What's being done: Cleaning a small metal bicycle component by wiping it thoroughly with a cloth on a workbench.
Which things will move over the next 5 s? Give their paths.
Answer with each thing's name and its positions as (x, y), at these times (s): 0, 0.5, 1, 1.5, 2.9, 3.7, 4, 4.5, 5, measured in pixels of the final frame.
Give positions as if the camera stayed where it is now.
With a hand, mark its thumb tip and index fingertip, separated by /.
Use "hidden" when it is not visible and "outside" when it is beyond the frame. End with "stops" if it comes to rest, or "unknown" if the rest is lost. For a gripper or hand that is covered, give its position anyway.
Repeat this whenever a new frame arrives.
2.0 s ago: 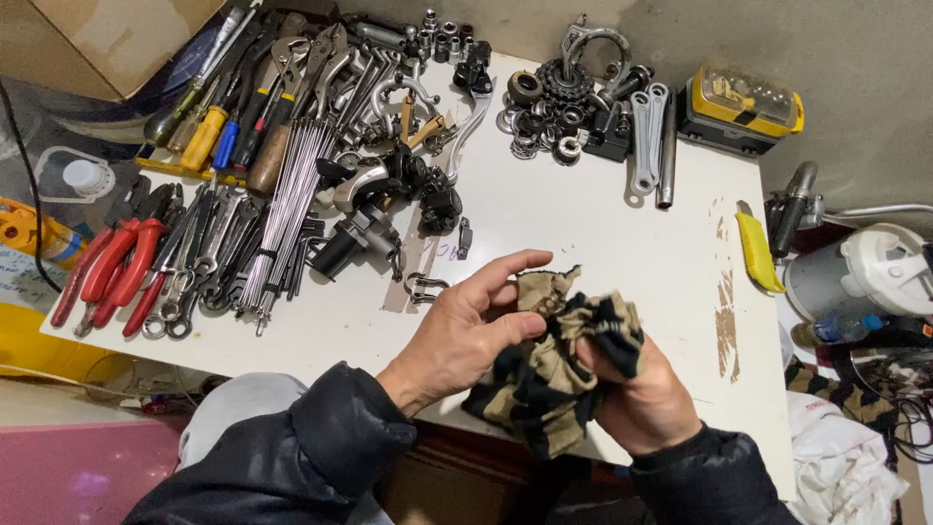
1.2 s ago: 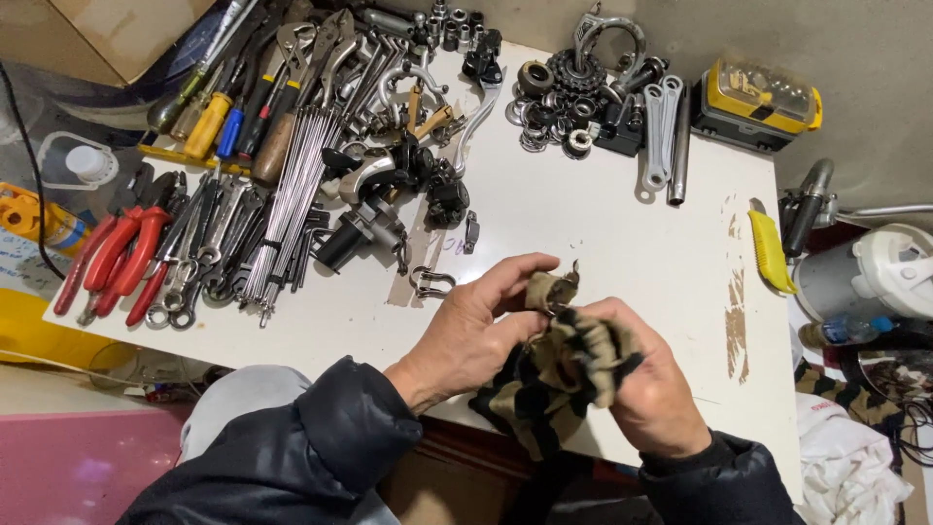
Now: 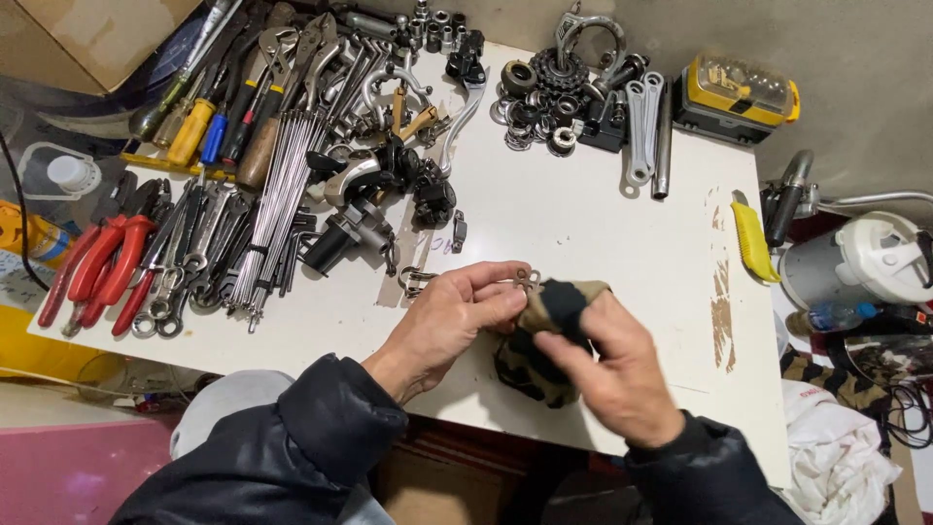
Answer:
black and tan striped cloth: (542, 338) (545, 337) (539, 347) (530, 355) (524, 369) (531, 391) (530, 384) (550, 329) (540, 352)
small metal bicycle clamp: (525, 279) (527, 298) (541, 297) (529, 294) (531, 306) (544, 317) (539, 315) (525, 291) (536, 308)
left hand: (521, 300)/(528, 267) (531, 319)/(543, 280) (531, 316)/(544, 289) (526, 311)/(532, 296) (531, 318)/(531, 318) (539, 325)/(552, 295) (529, 320)/(537, 314) (520, 302)/(525, 290) (533, 324)/(526, 309)
right hand: (542, 339)/(534, 302) (555, 322)/(550, 292) (551, 323)/(559, 310) (545, 337)/(528, 328) (544, 347)/(522, 324) (554, 354)/(537, 333) (555, 345)/(539, 353) (585, 314)/(571, 277) (557, 318)/(555, 285)

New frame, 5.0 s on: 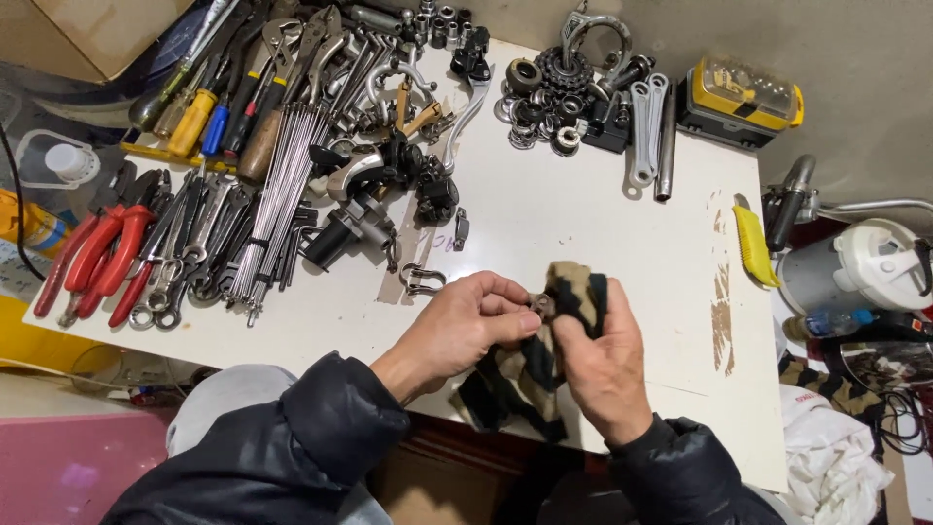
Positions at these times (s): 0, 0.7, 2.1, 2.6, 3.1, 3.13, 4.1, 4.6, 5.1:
black and tan striped cloth: (542, 350) (543, 352) (539, 339) (568, 324) (555, 344) (560, 343) (571, 349) (566, 307) (570, 333)
small metal bicycle clamp: (539, 306) (543, 315) (523, 298) (530, 310) (529, 339) (535, 335) hidden hidden (524, 294)
left hand: (537, 322)/(529, 307) (543, 337)/(527, 315) (528, 306)/(539, 307) (520, 305)/(532, 317) (534, 309)/(534, 322) (539, 312)/(534, 325) (554, 345)/(555, 360) (531, 320)/(534, 317) (546, 352)/(553, 350)
right hand: (560, 317)/(559, 284) (562, 315)/(565, 283) (548, 337)/(543, 301) (598, 301)/(599, 273) (565, 345)/(547, 319) (563, 338)/(553, 314) (572, 312)/(580, 289) (575, 342)/(568, 307) (564, 305)/(578, 267)

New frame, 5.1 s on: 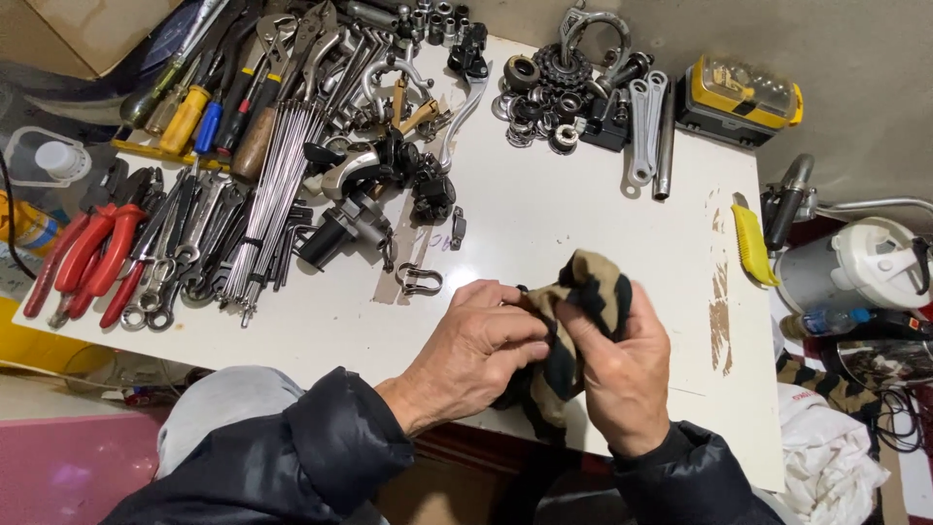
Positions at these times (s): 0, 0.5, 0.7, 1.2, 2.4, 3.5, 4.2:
left hand: (544, 352)/(552, 350) (532, 334)/(525, 357) (538, 342)/(546, 346) (550, 351)/(561, 338) (537, 336)/(558, 321) (547, 346)/(560, 354) (547, 350)/(561, 349)
right hand: (562, 304)/(577, 266) (550, 326)/(555, 293) (575, 311)/(581, 273) (590, 314)/(587, 274) (576, 341)/(566, 298) (572, 316)/(577, 287) (577, 311)/(579, 286)

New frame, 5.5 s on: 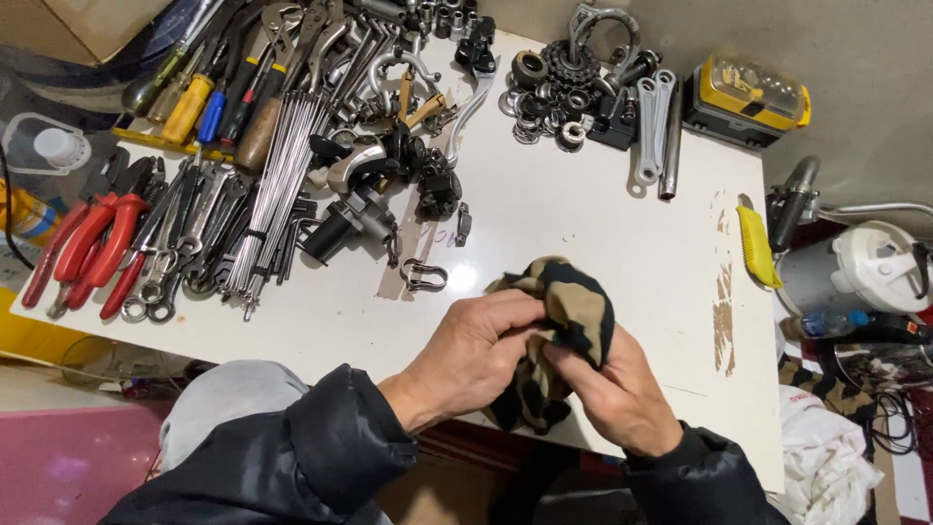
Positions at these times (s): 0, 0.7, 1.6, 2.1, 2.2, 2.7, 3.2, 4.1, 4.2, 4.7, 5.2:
black and tan striped cloth: (554, 332) (553, 346) (567, 342) (555, 351) (547, 351) (550, 348) (552, 355) (576, 335) (572, 336) (545, 355) (558, 366)
small metal bicycle clamp: hidden hidden (548, 323) (540, 325) (530, 325) (531, 321) (544, 327) (549, 304) (542, 293) (530, 292) (540, 316)
left hand: (547, 332)/(567, 338) (533, 356)/(563, 352) (545, 349)/(562, 332) (540, 360)/(570, 325) (530, 357)/(563, 320) (524, 356)/(558, 320) (535, 354)/(564, 322) (539, 328)/(554, 316) (535, 309)/(543, 294) (536, 311)/(529, 311) (538, 330)/(532, 311)
right hand: (550, 345)/(537, 292) (558, 332)/(538, 318) (576, 316)/(575, 286) (560, 319)/(552, 300) (548, 333)/(536, 303) (540, 332)/(538, 293) (557, 319)/(544, 301) (617, 283)/(588, 282) (615, 285)/(571, 279) (530, 333)/(531, 307) (559, 346)/(545, 321)

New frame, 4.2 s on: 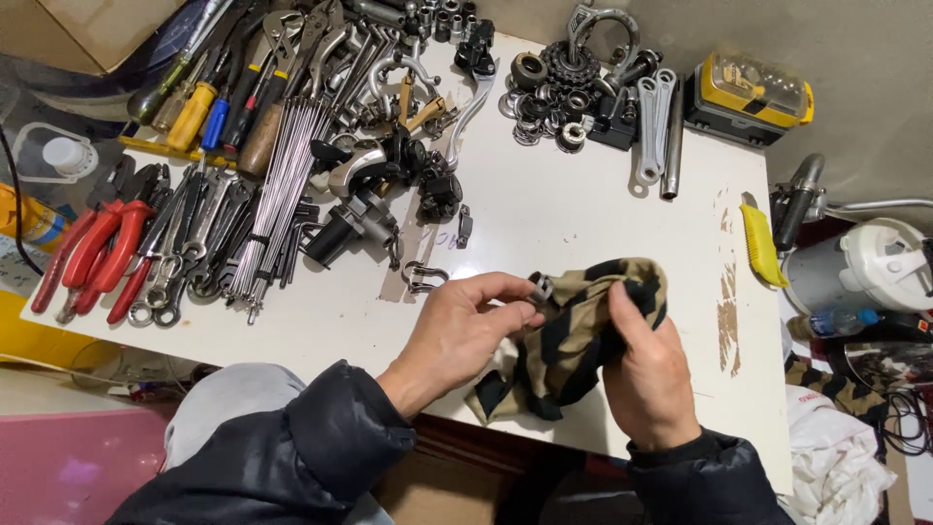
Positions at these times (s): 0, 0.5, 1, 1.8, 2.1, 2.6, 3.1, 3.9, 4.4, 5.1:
black and tan striped cloth: (571, 335) (545, 355) (558, 366) (551, 337) (559, 357) (548, 360) (581, 329) (554, 334) (553, 358) (553, 361)
small metal bicycle clamp: (541, 293) (529, 292) (539, 316) (517, 295) (525, 296) (537, 300) (549, 303) (540, 311) (538, 314) (547, 325)
left hand: (534, 309)/(542, 294) (536, 312)/(529, 311) (537, 330)/(532, 312) (516, 322)/(534, 341) (548, 334)/(546, 351) (531, 329)/(531, 353) (533, 316)/(542, 328) (534, 315)/(540, 330) (531, 319)/(542, 327) (541, 335)/(532, 355)
right hand: (614, 284)/(570, 278) (530, 333)/(530, 307) (560, 346)/(546, 321) (547, 339)/(536, 309) (558, 319)/(554, 294) (552, 334)/(542, 304) (620, 284)/(593, 253) (572, 322)/(560, 294) (555, 319)/(560, 313) (564, 325)/(580, 333)

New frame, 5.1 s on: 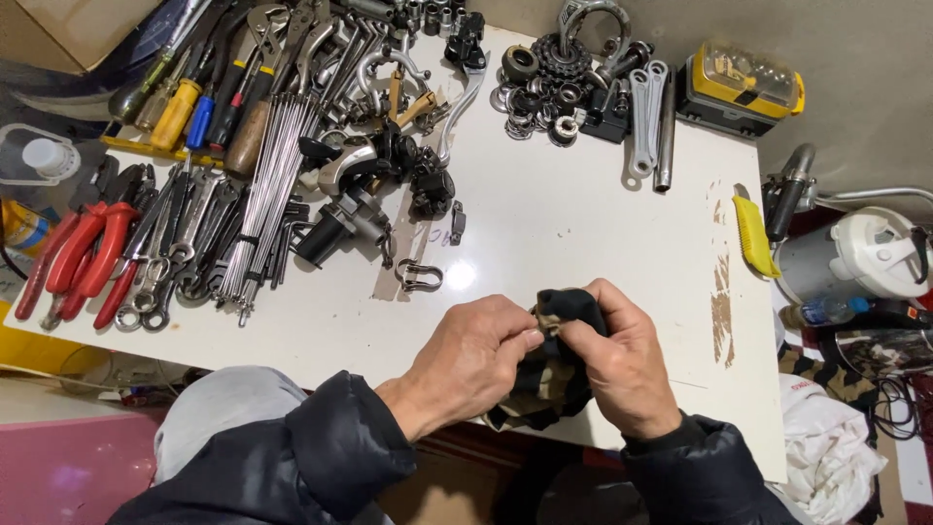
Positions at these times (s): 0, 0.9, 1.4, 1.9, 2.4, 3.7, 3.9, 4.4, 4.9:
black and tan striped cloth: (548, 359) (551, 362) (562, 351) (563, 351) (567, 350) (538, 374) (545, 381) (538, 386) (555, 362)
small metal bicycle clamp: (542, 322) (547, 325) (541, 310) (541, 303) (539, 303) (528, 304) (536, 310) (533, 311) (535, 288)
left hand: (536, 333)/(527, 353) (545, 332)/(537, 339) (543, 330)/(516, 344) (534, 321)/(515, 333) (533, 315)/(533, 325) (522, 295)/(540, 309) (536, 312)/(550, 314) (536, 323)/(537, 321) (529, 302)/(541, 289)
right hand: (559, 322)/(576, 331) (562, 316)/(568, 320) (583, 300)/(577, 282) (593, 300)/(588, 280) (600, 288)/(602, 275) (553, 325)/(536, 323) (567, 327)/(556, 328) (573, 331)/(571, 354) (593, 298)/(580, 284)

